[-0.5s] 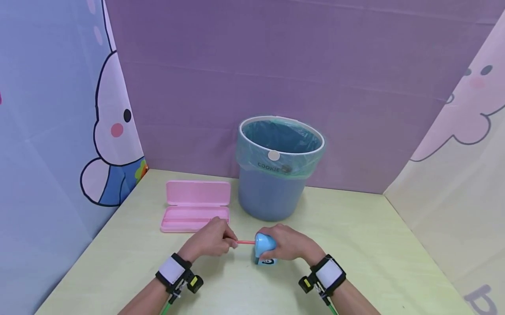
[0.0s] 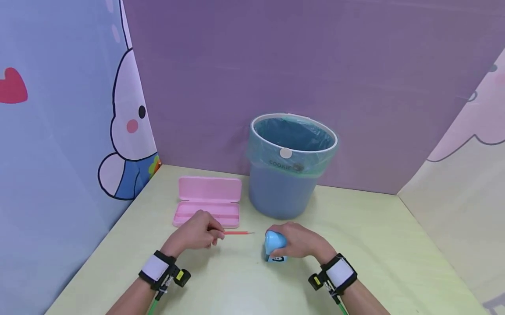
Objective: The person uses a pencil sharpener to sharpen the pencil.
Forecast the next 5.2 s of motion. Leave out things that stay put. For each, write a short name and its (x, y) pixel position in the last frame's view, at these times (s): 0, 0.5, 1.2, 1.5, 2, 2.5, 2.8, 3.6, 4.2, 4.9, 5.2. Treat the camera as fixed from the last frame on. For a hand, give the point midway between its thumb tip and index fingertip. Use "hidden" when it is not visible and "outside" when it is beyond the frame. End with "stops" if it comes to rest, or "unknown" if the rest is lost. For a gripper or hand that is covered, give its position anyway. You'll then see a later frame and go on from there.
red pencil: (231, 233) (226, 213) (203, 188) (205, 199) (208, 207) stops
left hand: (222, 232) (223, 218) (202, 192) (202, 199) (203, 205) (203, 203) (220, 206) (271, 245) (270, 248) stops
right hand: (264, 242) (261, 232) (272, 232) (274, 235) (276, 238) (276, 235) (270, 235) (271, 242) stops

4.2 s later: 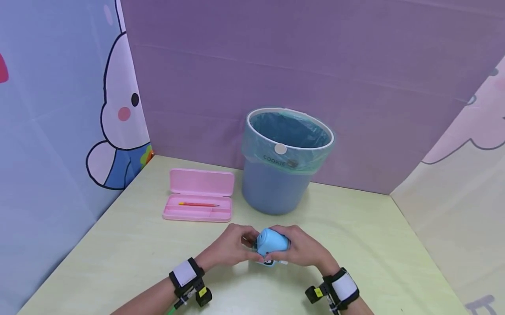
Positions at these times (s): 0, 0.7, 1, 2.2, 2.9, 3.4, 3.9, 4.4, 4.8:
clear shavings drawer: (254, 246) (251, 246) (252, 246) (250, 242) (247, 242) (238, 230) (228, 196) (235, 141) (258, 120)
left hand: (261, 245) (257, 244) (257, 244) (251, 241) (241, 237) (233, 226) (222, 195) (230, 144) (254, 122)

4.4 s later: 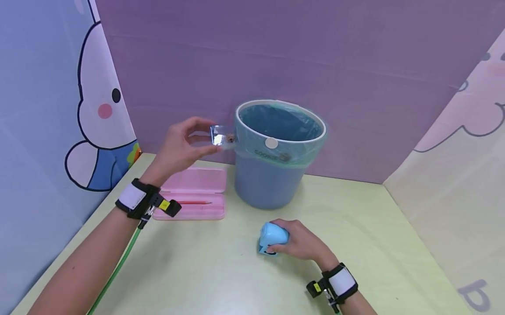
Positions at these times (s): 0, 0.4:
clear shavings drawer: (223, 136) (247, 114)
left hand: (218, 140) (243, 116)

